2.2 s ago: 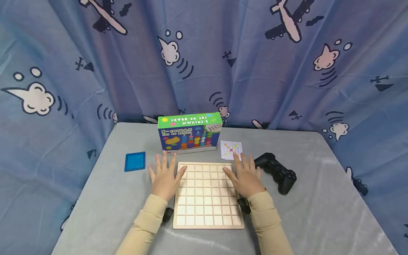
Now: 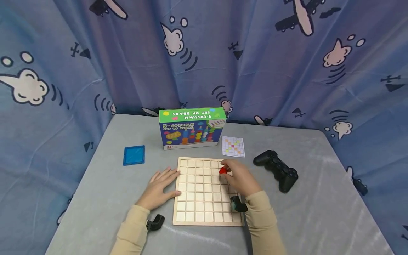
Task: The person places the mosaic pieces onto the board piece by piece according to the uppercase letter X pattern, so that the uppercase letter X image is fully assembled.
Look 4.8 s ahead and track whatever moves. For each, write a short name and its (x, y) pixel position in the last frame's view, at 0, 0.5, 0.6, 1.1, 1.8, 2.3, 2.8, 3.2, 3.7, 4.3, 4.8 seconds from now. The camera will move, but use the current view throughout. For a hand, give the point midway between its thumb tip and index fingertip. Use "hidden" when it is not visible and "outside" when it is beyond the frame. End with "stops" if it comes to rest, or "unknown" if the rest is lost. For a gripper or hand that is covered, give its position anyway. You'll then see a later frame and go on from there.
red square tile: (223, 171) (194, 171) stops
right hand: (228, 169) (200, 170) (198, 171) (196, 171) (195, 170) (196, 171) (196, 170) (198, 169) (243, 185) (268, 200) (267, 197)

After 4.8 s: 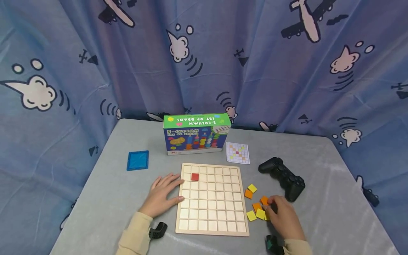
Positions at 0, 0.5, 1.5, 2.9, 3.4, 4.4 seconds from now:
orange square tile: (265, 201) (265, 201) (261, 192) (227, 178) stops
right hand: (273, 205) (273, 205) (267, 193) (233, 179) (232, 178) (274, 213)

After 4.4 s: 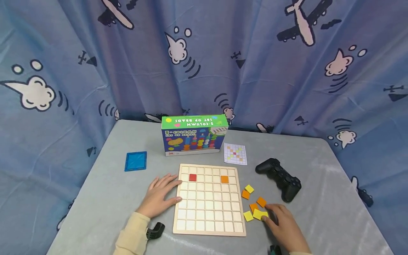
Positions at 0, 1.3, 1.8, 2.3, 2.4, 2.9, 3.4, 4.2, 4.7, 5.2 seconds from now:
yellow square tile: (264, 215) (265, 215) (265, 213) (265, 209) (264, 208) (251, 190) (231, 181) (203, 183) (200, 185) (200, 186)
right hand: (270, 213) (270, 215) (271, 214) (271, 210) (271, 208) (259, 194) (240, 185) (211, 186) (208, 187) (208, 188)

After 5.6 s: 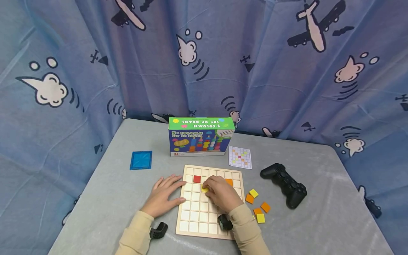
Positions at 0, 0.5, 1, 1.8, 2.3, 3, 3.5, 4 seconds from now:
yellow square tile: (261, 218) (261, 218) (261, 218) (261, 218) (261, 219) (261, 218) (260, 207) (245, 191)
right hand: (212, 190) (211, 188) (214, 188) (263, 217) (265, 219) (266, 218) (263, 206) (249, 191)

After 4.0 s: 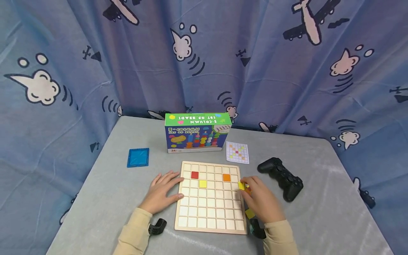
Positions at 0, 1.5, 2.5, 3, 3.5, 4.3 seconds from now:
yellow square tile: (242, 186) (218, 184) stops
right hand: (246, 186) (223, 185) (237, 184) (268, 196) (270, 202) (269, 201)

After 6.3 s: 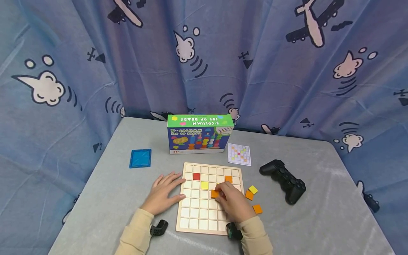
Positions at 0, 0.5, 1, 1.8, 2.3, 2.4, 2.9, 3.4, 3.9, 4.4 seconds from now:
yellow square tile: (253, 190) (253, 190) (253, 190) (253, 190) (252, 189) (252, 188) (253, 189) (252, 186) (243, 184) (231, 188)
right hand: (223, 194) (220, 195) (219, 195) (259, 185) (260, 187) (260, 188) (260, 189) (260, 189) (251, 187) (239, 191)

